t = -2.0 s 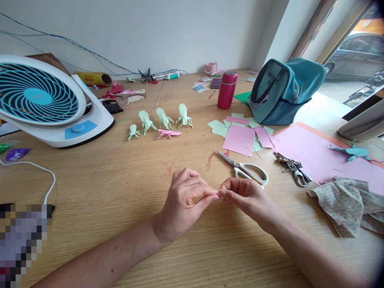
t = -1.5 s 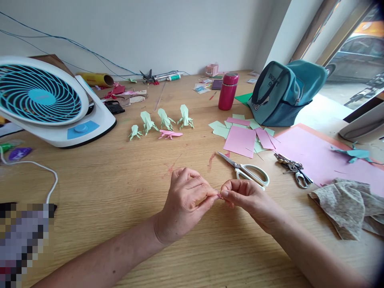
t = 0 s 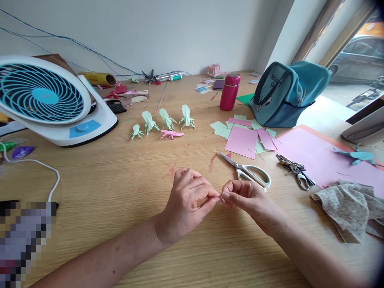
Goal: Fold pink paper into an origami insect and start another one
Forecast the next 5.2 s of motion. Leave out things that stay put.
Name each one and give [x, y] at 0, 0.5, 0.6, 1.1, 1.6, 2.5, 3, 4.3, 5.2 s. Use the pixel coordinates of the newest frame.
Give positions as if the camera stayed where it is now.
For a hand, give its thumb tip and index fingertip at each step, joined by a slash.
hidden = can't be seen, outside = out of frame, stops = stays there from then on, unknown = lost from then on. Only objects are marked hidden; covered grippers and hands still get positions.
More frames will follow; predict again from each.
small pink origami insect: [221, 198] [217, 198] [217, 198] [215, 197] [215, 196] [216, 195] [215, 197] [215, 185] [214, 182]
left hand: [219, 194]/[218, 201] [215, 193]/[216, 202] [215, 192]/[215, 201] [211, 193]/[211, 199] [212, 193]/[210, 199] [219, 186]/[215, 196] [220, 187]/[216, 194] [206, 187]/[210, 193] [207, 186]/[208, 191]
right hand: [221, 195]/[226, 202] [222, 189]/[225, 200] [221, 188]/[224, 199] [217, 195]/[219, 199] [228, 183]/[233, 193] [211, 198]/[214, 199] [210, 200]/[213, 199] [226, 179]/[223, 174] [224, 180]/[223, 192]

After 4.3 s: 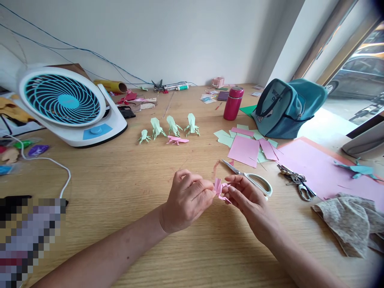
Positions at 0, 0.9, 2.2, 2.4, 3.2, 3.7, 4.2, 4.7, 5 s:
small pink origami insect: [219, 190] [217, 187] [216, 191] [215, 191] [214, 190] [214, 190] [212, 189] stops
left hand: [211, 191]/[214, 198] [211, 190]/[212, 195] [206, 193]/[208, 195] [209, 196]/[207, 195] [198, 199]/[210, 194] [198, 204]/[207, 199] [194, 206]/[207, 197] [190, 195]/[195, 197] [190, 194]/[194, 195]
right hand: [229, 184]/[227, 180] [227, 186]/[226, 198] [228, 194]/[224, 197] [226, 195]/[222, 198] [230, 197]/[222, 197] [236, 216]/[219, 202] [231, 197]/[222, 191] [224, 196]/[221, 195] [213, 191]/[216, 182]

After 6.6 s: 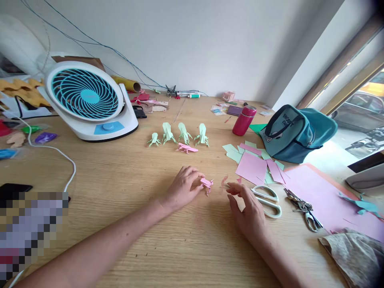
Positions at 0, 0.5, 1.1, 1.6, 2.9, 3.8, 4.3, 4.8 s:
small pink origami insect: [206, 184] [203, 177] [193, 170] [194, 174] [223, 197] [226, 202] [221, 196] [218, 194]
left hand: [201, 186]/[206, 180] [204, 177]/[207, 179] [191, 168]/[196, 167] [194, 174]/[198, 172] [222, 199]/[228, 197] [224, 203]/[228, 203] [223, 200]/[227, 196] [217, 195]/[222, 190]
right hand: [232, 195]/[228, 188] [232, 196]/[226, 190] [240, 189]/[237, 183] [250, 192]/[247, 191] [225, 199]/[224, 206] [224, 202]/[223, 208] [228, 197]/[222, 202] [230, 195]/[225, 198]

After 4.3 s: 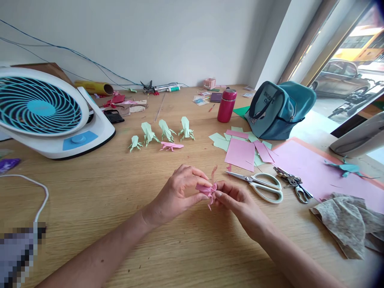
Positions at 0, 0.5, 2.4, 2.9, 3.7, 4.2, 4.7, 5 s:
small pink origami insect: [208, 191] [204, 189] [162, 160] [159, 163] stops
pink paper sheet: [241, 154] [241, 154] [243, 146] [247, 148] [243, 151] [239, 137] [216, 215] [212, 214]
left hand: [210, 195]/[213, 190] [203, 191]/[208, 184] [165, 161]/[164, 155] [152, 166]/[166, 160] [153, 154]/[157, 157] [148, 151]/[153, 155] [220, 205]/[215, 201] [208, 200]/[198, 203]
right hand: [214, 191]/[211, 196] [217, 188]/[213, 191] [243, 148]/[247, 141] [240, 143]/[247, 134] [244, 137]/[246, 138] [255, 122]/[258, 122] [232, 185]/[232, 187] [228, 194]/[226, 193]

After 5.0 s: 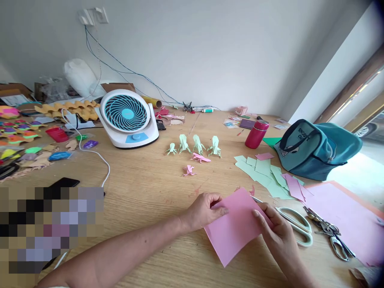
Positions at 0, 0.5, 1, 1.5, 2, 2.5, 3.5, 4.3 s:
pink paper sheet: [234, 226] [233, 219] [235, 216] [232, 204] [235, 197] [236, 197] [249, 240] [245, 244]
left hand: [231, 213]/[220, 213] [223, 201]/[209, 209] [223, 202]/[211, 209] [218, 194]/[208, 204] [217, 197]/[216, 202] [217, 195]/[217, 189] [224, 227]/[228, 236] [233, 252]/[241, 244]
right hand: [251, 213]/[248, 212] [246, 213]/[252, 229] [250, 207]/[254, 227] [238, 219]/[236, 229] [250, 207]/[246, 208] [251, 207]/[245, 204] [250, 223]/[249, 209] [265, 222]/[249, 210]

